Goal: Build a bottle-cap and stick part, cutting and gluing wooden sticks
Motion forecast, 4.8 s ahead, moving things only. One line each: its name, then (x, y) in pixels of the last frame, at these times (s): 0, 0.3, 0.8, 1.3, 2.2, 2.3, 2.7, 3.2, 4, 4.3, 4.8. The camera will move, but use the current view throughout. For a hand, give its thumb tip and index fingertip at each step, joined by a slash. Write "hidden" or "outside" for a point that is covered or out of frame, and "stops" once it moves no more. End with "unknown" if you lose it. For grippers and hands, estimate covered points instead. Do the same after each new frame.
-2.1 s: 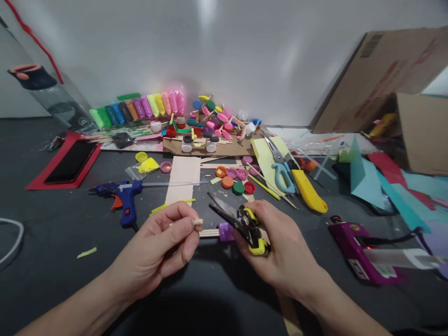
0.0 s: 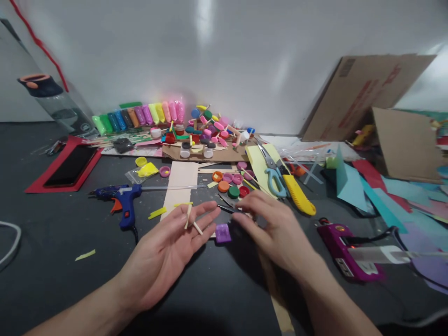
black and yellow snips: (242, 211) (252, 208) (252, 208) (252, 208) (252, 216) (252, 216) (254, 219) (240, 228) (226, 230) stops
short wooden stick pieces: (192, 222) (207, 232) (219, 239) (216, 245) (195, 225) (194, 225) (192, 223) (189, 220) (178, 215) stops
left hand: (190, 211)/(196, 216) (208, 231)/(212, 237) (220, 235)/(221, 245) (225, 244)/(229, 260) (202, 217)/(205, 226) (201, 217)/(203, 228) (204, 219)/(206, 223) (202, 217)/(197, 219) (200, 216)/(192, 211) (201, 219)/(192, 216) (199, 214)/(194, 214)
right hand: (233, 216)/(234, 211) (209, 240)/(205, 245) (218, 239)/(211, 239) (220, 242)/(220, 247) (262, 228)/(255, 210) (264, 229)/(254, 211) (269, 235)/(258, 209) (247, 237)/(234, 210) (235, 240)/(224, 218) (239, 239)/(227, 220) (239, 239)/(227, 216)

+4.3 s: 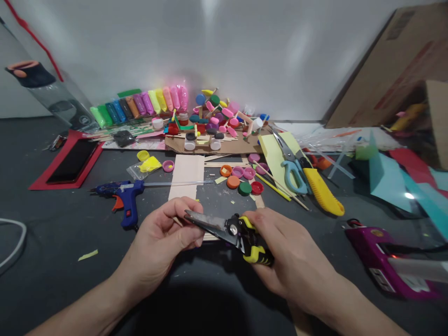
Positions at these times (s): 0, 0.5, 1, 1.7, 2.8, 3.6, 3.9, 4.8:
black and yellow snips: (241, 235) (242, 235) (241, 238) (241, 237) (244, 241) (244, 241) (244, 240) (253, 229)
short wooden stick pieces: (181, 222) (182, 222) (182, 222) (183, 222) (200, 231) stops
left hand: (208, 227)/(197, 223) (205, 223)/(200, 220) (208, 224)/(197, 224) (204, 222)/(197, 225) (203, 221)/(199, 230) (201, 218)/(199, 230) (203, 222)/(202, 232) (200, 223)/(199, 236)

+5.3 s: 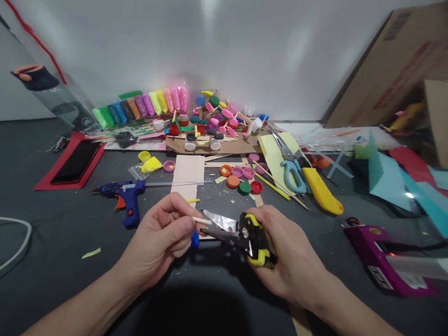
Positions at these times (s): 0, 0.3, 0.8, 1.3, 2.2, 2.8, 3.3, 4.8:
short wooden stick pieces: (201, 220) (206, 227) (206, 229) (202, 224) (204, 224) (198, 225) (204, 232) (200, 226)
left hand: (200, 214)/(192, 218) (208, 228)/(199, 224) (204, 226)/(205, 229) (206, 224)/(209, 235) (206, 218)/(211, 223) (205, 215)/(199, 224) (213, 231)/(199, 225) (199, 227)/(207, 233)
right hand: (254, 245)/(243, 222) (257, 245)/(245, 221) (258, 249)/(243, 223) (254, 250)/(241, 230) (253, 244)/(243, 225) (252, 241)/(244, 223) (257, 252)/(242, 225) (257, 251)/(241, 231)

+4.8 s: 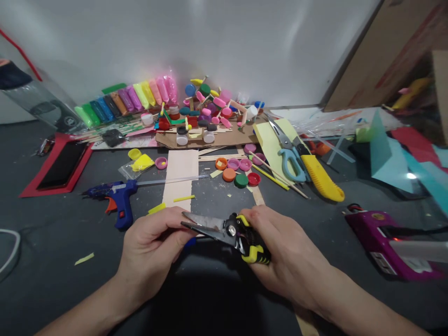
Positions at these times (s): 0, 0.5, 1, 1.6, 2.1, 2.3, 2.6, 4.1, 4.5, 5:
left hand: (192, 226)/(200, 232) (191, 225)/(202, 233) (193, 224)/(194, 249) (197, 223)/(198, 247) (191, 223)/(189, 251) (193, 221)/(197, 243) (194, 223)/(201, 239) (193, 224)/(195, 235) (189, 224)/(189, 230) (197, 224)/(188, 231)
right hand: (255, 246)/(237, 226) (251, 246)/(236, 222) (256, 245)/(239, 228) (257, 247)/(241, 228) (250, 249)/(236, 232) (257, 248)/(240, 232) (257, 246)/(239, 232) (253, 247)/(240, 236) (250, 245)/(237, 227) (249, 245)/(236, 224)

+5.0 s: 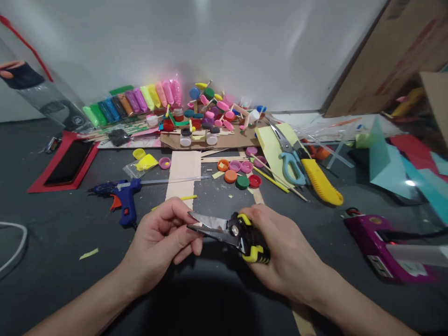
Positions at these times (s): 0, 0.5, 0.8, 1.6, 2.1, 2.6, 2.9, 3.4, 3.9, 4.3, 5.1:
black and yellow snips: (241, 234) (241, 236) (241, 234) (256, 202) (271, 202) stops
short wooden stick pieces: (196, 225) (195, 223) (194, 223) (166, 198) (185, 228) (178, 215) (180, 206) (180, 203) (191, 219) (191, 213) (190, 211)
left hand: (202, 221)/(192, 228) (205, 223)/(191, 229) (201, 221)/(191, 228) (166, 185)/(170, 180) (189, 207)/(193, 204) (179, 197)/(182, 196) (181, 197)/(180, 194) (182, 199)/(188, 190) (193, 208)/(192, 210) (195, 208)/(190, 207) (195, 207)/(194, 206)
right hand: (249, 244)/(237, 223) (252, 246)/(238, 229) (253, 240)/(241, 226) (257, 208)/(262, 194) (200, 234)/(199, 225) (182, 218)/(182, 223) (182, 204)/(177, 209) (182, 209)/(190, 220) (189, 222)/(199, 232) (190, 223)/(199, 237) (186, 223)/(197, 237)

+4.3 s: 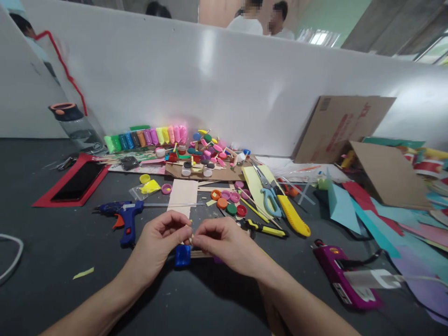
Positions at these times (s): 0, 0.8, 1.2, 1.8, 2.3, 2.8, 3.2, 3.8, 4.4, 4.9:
short wooden stick pieces: (190, 231) (190, 229) (190, 232) (192, 242) (191, 248) (191, 244) (191, 247) (192, 249) (192, 237) (184, 226)
left hand: (194, 227)/(189, 226) (194, 226)/(193, 226) (195, 225)/(193, 236) (199, 231)/(196, 244) (197, 234)/(188, 252) (197, 235)/(192, 250) (198, 240)/(191, 256) (201, 241)/(193, 258) (201, 235)/(196, 250) (193, 224)/(193, 235)
right hand: (190, 239)/(195, 252) (187, 239)/(194, 252) (188, 242)/(194, 248) (191, 251)/(180, 230) (192, 256)/(179, 233) (190, 253)/(182, 233) (191, 255)/(179, 234) (191, 261)/(180, 237) (190, 248)/(187, 231) (227, 200)/(226, 199)

